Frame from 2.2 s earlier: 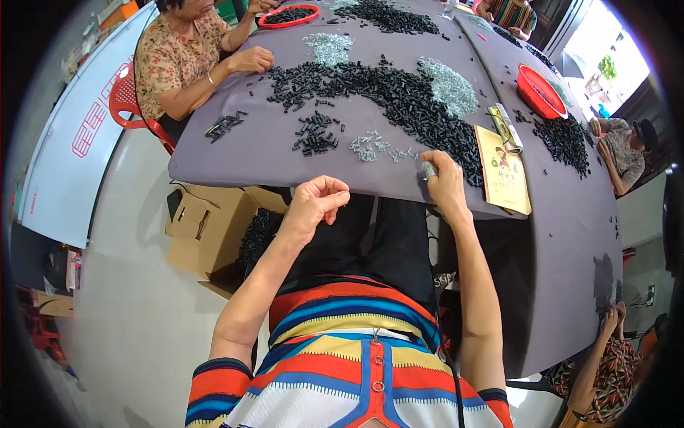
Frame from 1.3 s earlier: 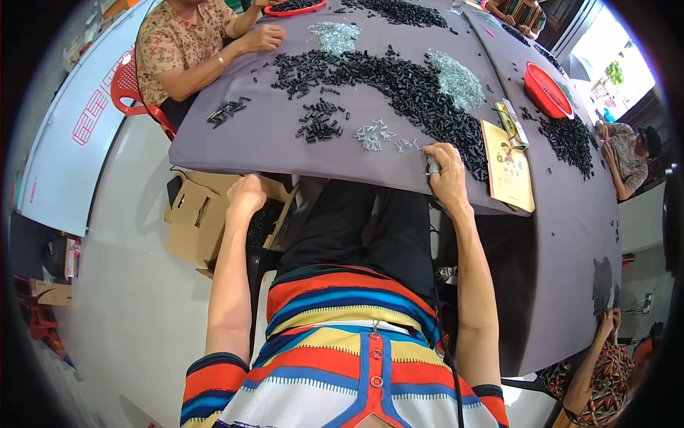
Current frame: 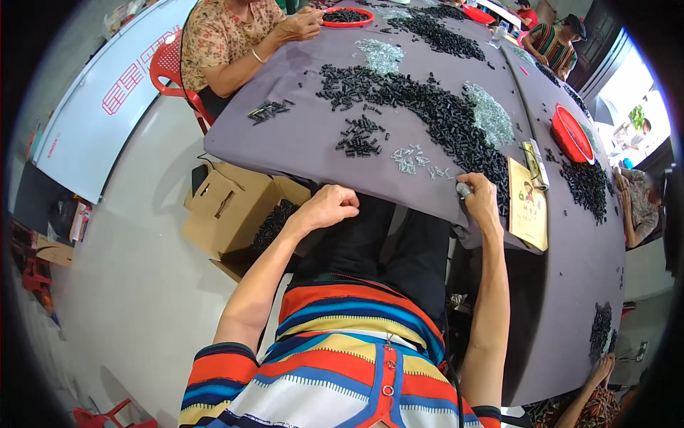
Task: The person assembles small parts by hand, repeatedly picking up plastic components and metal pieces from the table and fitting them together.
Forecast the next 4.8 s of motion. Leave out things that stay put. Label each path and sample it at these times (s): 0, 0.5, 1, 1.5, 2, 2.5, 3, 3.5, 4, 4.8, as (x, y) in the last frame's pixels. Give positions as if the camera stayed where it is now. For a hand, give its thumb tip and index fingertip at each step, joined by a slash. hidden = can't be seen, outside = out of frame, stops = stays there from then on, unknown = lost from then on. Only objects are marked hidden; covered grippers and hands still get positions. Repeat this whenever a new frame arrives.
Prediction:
bunch of black plastic parts: hidden hidden hidden hidden hidden (396, 85) (398, 84) (401, 99) (392, 125) (385, 128)
left hand: (353, 212)/(352, 206) (353, 171)/(351, 165) (371, 175)/(364, 143) (370, 147)/(357, 121) (372, 142)/(365, 128) (376, 129)/(373, 117) (398, 106)/(398, 89) (395, 115)/(404, 103) (383, 137)/(397, 132) (378, 114)/(387, 103)
right hand: (468, 190)/(461, 178) (466, 191)/(467, 185) (463, 192)/(465, 187) (463, 192)/(465, 187) (461, 197)/(464, 191) (461, 204)/(463, 193) stops

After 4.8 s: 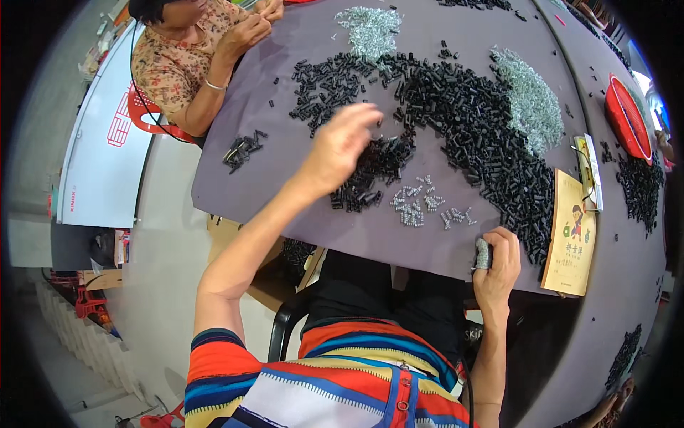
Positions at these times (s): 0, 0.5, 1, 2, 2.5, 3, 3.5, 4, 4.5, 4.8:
small black plastic part: hidden hidden hidden hidden hidden hidden (403, 246) (402, 261) (408, 268) (404, 266)
left hand: (368, 139)/(378, 120) (342, 201)/(335, 179) (361, 223)/(356, 185) (364, 219)/(341, 175) (381, 205)/(371, 188) (381, 194)/(378, 187) (404, 252)/(397, 244) (399, 265)/(403, 254) (403, 272)/(408, 260) (395, 265)/(404, 251)
right hand: (488, 249)/(490, 238) (487, 247)/(491, 237) (487, 252)/(490, 240) (497, 260)/(499, 242) (494, 254)/(498, 236) (490, 245)/(495, 235) (487, 250)/(490, 234) (418, 270)/(418, 263) (425, 267)/(422, 261) (428, 264)/(424, 261)

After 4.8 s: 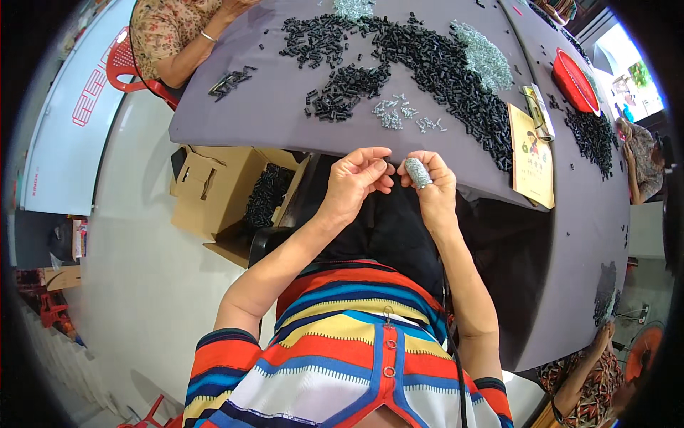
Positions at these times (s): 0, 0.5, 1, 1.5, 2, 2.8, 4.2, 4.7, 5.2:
small black plastic part: (389, 165) (385, 165) (387, 168) (389, 166) (376, 159) hidden (394, 168) (386, 176) (386, 179)
left hand: (381, 162)/(388, 152) (374, 157)/(376, 154) (379, 160)/(379, 159) (381, 162)/(383, 157) (368, 151)/(368, 150) (370, 157)/(368, 157) (379, 157)/(382, 153) (376, 164)/(379, 162) (380, 166)/(382, 164)
right hand: (410, 163)/(407, 160) (400, 175)/(395, 164) (398, 183)/(395, 165) (392, 179)/(393, 169) (374, 126)/(357, 114) (358, 128)/(352, 118) (407, 181)/(408, 171) (410, 194)/(400, 178) (405, 194)/(395, 182)

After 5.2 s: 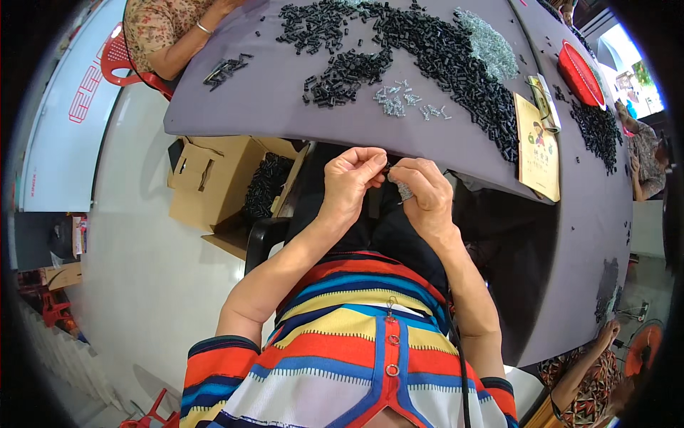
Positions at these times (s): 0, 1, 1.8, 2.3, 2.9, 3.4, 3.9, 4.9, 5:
small black plastic part: (387, 169) (387, 161) (392, 179) (391, 178) (358, 164) (358, 154) (364, 159) hidden hidden
left hand: (381, 155)/(383, 153) (381, 160)/(380, 145) (387, 175)/(388, 154) (385, 173)/(387, 157) (356, 151)/(362, 143) (354, 137)/(352, 134) (360, 142)/(359, 139) (321, 148)/(320, 153) (294, 161)/(294, 166)
right hand: (407, 185)/(397, 173) (397, 181)/(396, 163) (384, 190)/(388, 173) (380, 188)/(387, 174) (428, 159)/(431, 152) (457, 145)/(454, 128) (457, 131)/(456, 122) (462, 137)/(458, 124) (463, 137)/(458, 124)

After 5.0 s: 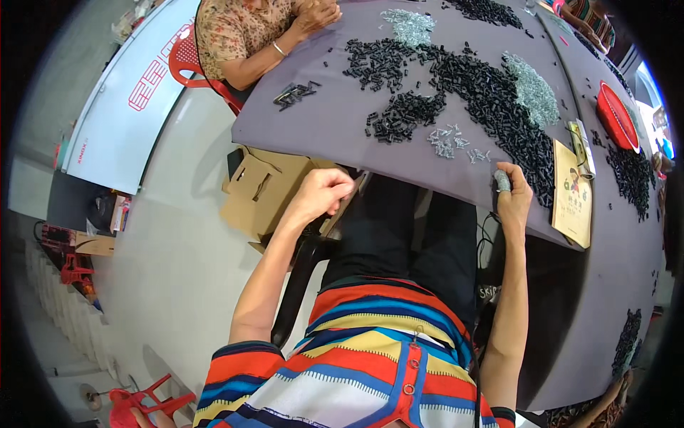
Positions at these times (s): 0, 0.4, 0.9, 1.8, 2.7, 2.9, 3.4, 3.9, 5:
left hand: (350, 186)/(350, 191) (344, 169)/(338, 170) (384, 141)/(380, 135) (402, 136)/(404, 127) (401, 136)/(404, 130) (401, 136)/(404, 128) (400, 134)/(401, 129) (403, 132)/(402, 126) (401, 126)/(401, 120)

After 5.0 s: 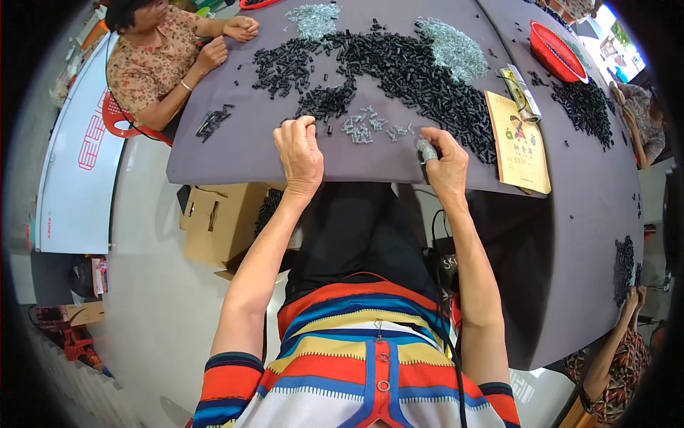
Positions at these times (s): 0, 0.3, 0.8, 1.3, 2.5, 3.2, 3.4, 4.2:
small black plastic part: hidden (326, 131) (352, 182) (355, 183) (322, 158) (323, 159) (325, 160) (355, 183)
left hand: (314, 127)/(312, 121) (319, 138)/(322, 133) (338, 176)/(347, 175) (346, 180)/(354, 181) (312, 155)/(322, 157) (313, 156)/(323, 157) (315, 158)/(326, 159) (342, 175)/(349, 179)
right hand: (431, 150)/(426, 133) (436, 151)/(429, 136) (376, 188)/(361, 176) (378, 193)/(360, 180) (349, 132)/(335, 126) (352, 150)/(340, 142) (352, 154)/(342, 145) (372, 192)/(368, 180)

